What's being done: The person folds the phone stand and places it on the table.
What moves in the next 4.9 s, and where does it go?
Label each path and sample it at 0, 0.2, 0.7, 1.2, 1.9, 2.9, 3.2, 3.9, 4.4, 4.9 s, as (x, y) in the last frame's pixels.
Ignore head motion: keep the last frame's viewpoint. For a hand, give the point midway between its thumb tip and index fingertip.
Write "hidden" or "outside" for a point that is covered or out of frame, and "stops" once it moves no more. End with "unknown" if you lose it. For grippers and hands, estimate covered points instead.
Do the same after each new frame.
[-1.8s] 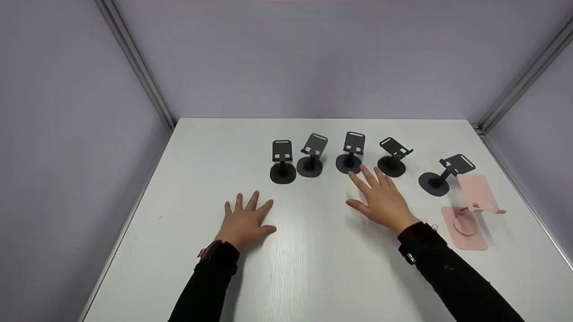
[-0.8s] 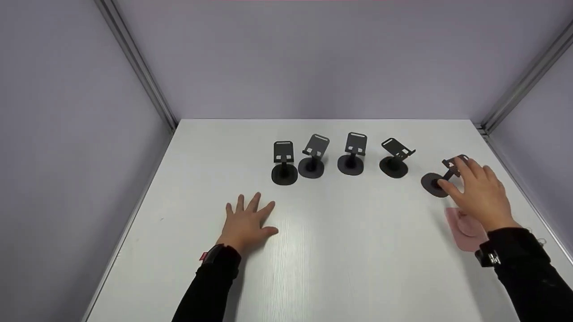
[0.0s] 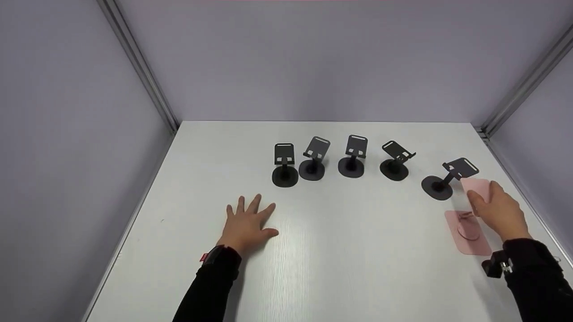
pink phone stand: (471, 213) (470, 213) (470, 214) (468, 216) (465, 218) (449, 228) (439, 227) (399, 213) (372, 208) (358, 206)

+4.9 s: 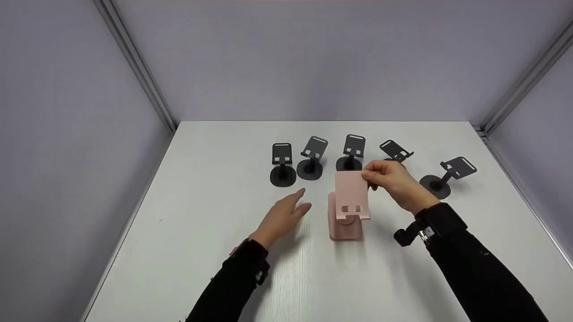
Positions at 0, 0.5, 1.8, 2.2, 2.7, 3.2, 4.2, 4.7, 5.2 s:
pink phone stand: (349, 206) (336, 207) (318, 203) (319, 202) (323, 204) (324, 208) (326, 212) (324, 210) (315, 204)
right hand: (360, 177) (344, 177) (342, 185) (345, 186) (342, 187) (337, 190) (333, 197) (332, 198) (331, 207)

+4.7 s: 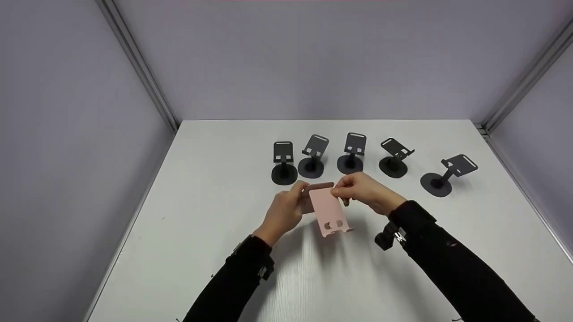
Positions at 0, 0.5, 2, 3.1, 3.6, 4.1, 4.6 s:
pink phone stand: (325, 207) (316, 201) stops
left hand: (306, 195) (296, 191) (292, 188) (294, 190) (297, 191) (299, 193) (303, 193)
right hand: (333, 196) (332, 205) (329, 212) (327, 215) stops

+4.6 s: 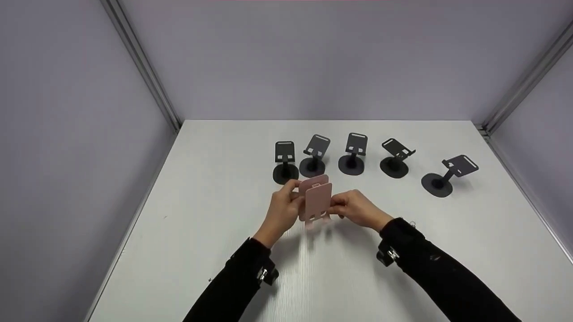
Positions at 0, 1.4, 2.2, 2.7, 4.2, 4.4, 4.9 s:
pink phone stand: (315, 200) (315, 206) (318, 211) (328, 213) (364, 246) stops
left hand: (304, 193) (303, 196) (308, 198) (302, 201) (249, 217) unknown
right hand: (324, 213) (326, 208) (329, 207) (339, 208) (376, 238) (378, 240) (380, 242)

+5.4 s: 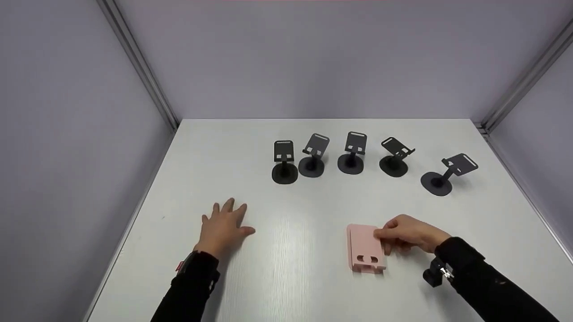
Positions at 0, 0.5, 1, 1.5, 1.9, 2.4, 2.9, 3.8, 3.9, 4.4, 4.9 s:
black phone stand with round base: (396, 157) (396, 157) (396, 157) (396, 157) (396, 157) (396, 157) (394, 157) (398, 174) (399, 176) (402, 183) (403, 182)
right hand: (379, 239) (389, 214) (402, 184) (414, 161) (413, 158) (401, 162) (401, 166) (402, 173) (402, 174) (407, 174) (411, 160)

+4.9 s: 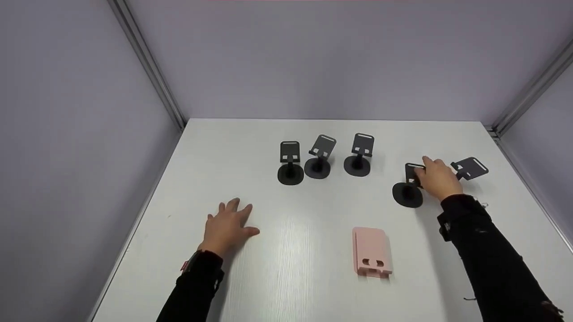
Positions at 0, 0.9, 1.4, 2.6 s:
black phone stand with round base: (411, 185) (408, 192) (407, 194) (386, 183)
right hand: (419, 163) (418, 175) (416, 177) (398, 170)

